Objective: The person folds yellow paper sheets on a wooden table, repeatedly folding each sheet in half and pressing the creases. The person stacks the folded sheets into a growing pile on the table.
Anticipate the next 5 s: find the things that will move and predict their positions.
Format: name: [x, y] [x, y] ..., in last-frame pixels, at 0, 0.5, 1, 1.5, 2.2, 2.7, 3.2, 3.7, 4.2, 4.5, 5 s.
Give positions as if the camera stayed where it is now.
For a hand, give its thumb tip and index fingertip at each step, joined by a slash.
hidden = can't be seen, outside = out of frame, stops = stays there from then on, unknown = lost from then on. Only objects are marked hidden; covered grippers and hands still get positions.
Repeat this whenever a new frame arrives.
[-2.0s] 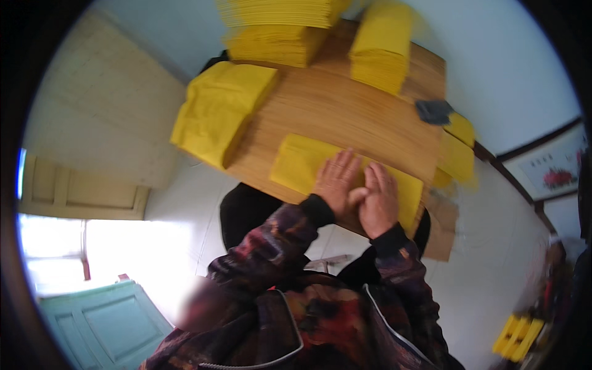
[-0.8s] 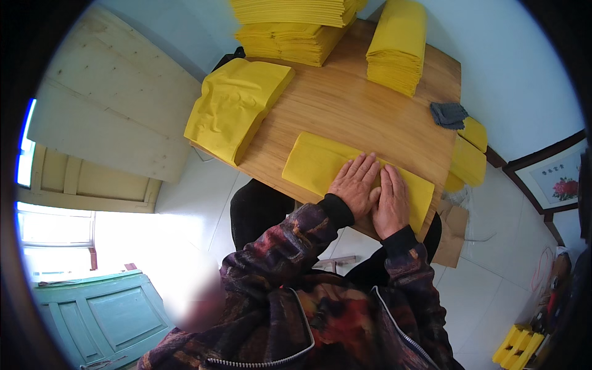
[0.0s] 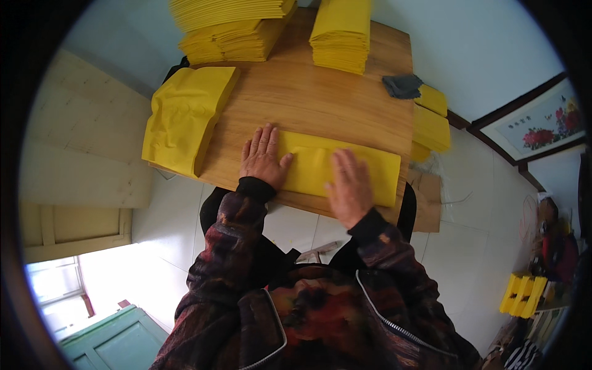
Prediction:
folded yellow paper sheet: [326, 167] [326, 167] [326, 167] [326, 167] [322, 166] [323, 167] [321, 167] [321, 167] [314, 162] stops
left hand: [288, 156]/[273, 128] [281, 155]/[270, 129] [273, 153]/[272, 135] [271, 152]/[268, 140] [265, 163]/[260, 143] [264, 157]/[259, 149] [258, 155]/[252, 146] [256, 154]/[256, 138] [307, 169]/[297, 139] stops
right hand: [325, 186]/[331, 156] [298, 188]/[304, 159] [301, 180]/[306, 152] [305, 176]/[313, 147] unknown

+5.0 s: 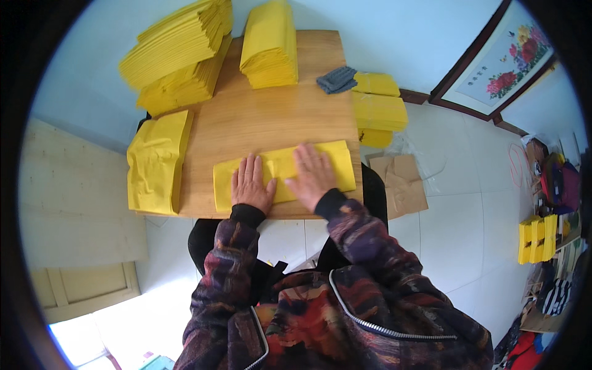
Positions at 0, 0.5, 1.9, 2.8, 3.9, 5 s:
left hand: [272, 180]/[256, 157] [276, 179]/[259, 156] [257, 185]/[248, 164] [255, 191]/[238, 168] [251, 192]/[235, 169] [295, 189]/[286, 162]
right hand: [288, 179]/[299, 148] [319, 172]/[323, 144] [308, 168]/[308, 145] [306, 175]/[310, 145] [300, 190]/[312, 155] [304, 182]/[308, 150]

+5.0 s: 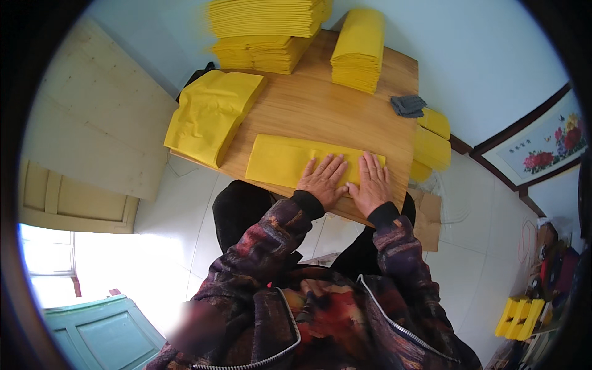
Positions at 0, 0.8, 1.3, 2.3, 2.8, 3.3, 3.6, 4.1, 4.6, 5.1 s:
folded yellow paper sheet: [316, 166] [316, 166] [316, 166] [316, 166] [316, 166] [316, 166] [316, 166] [316, 166] [316, 166] [335, 185]
left hand: [339, 187]/[340, 160] [284, 167]/[279, 143] [283, 167]/[279, 143] [284, 167]/[280, 143] [335, 171]/[333, 149] [277, 158]/[268, 136] [279, 157]/[268, 135] [279, 156]/[268, 134] [276, 160]/[265, 138] [271, 201]/[263, 187]
right hand: [349, 184]/[363, 157] [327, 188]/[344, 157] [371, 197]/[387, 169] [351, 171]/[373, 147] [333, 178]/[341, 152] [331, 181]/[344, 153] [313, 179]/[324, 150] [325, 191]/[334, 160] [328, 189]/[340, 159] [373, 214]/[380, 202]

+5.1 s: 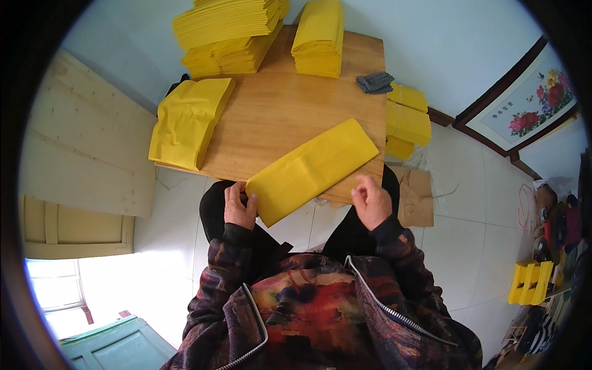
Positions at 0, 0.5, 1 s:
folded yellow paper sheet: [313, 170] [319, 175] [324, 179]
left hand: [253, 195]/[244, 184] [278, 215]/[280, 201] [302, 211]/[309, 210]
right hand: [354, 193]/[359, 180] [323, 214]/[323, 198] [335, 211]/[333, 202]

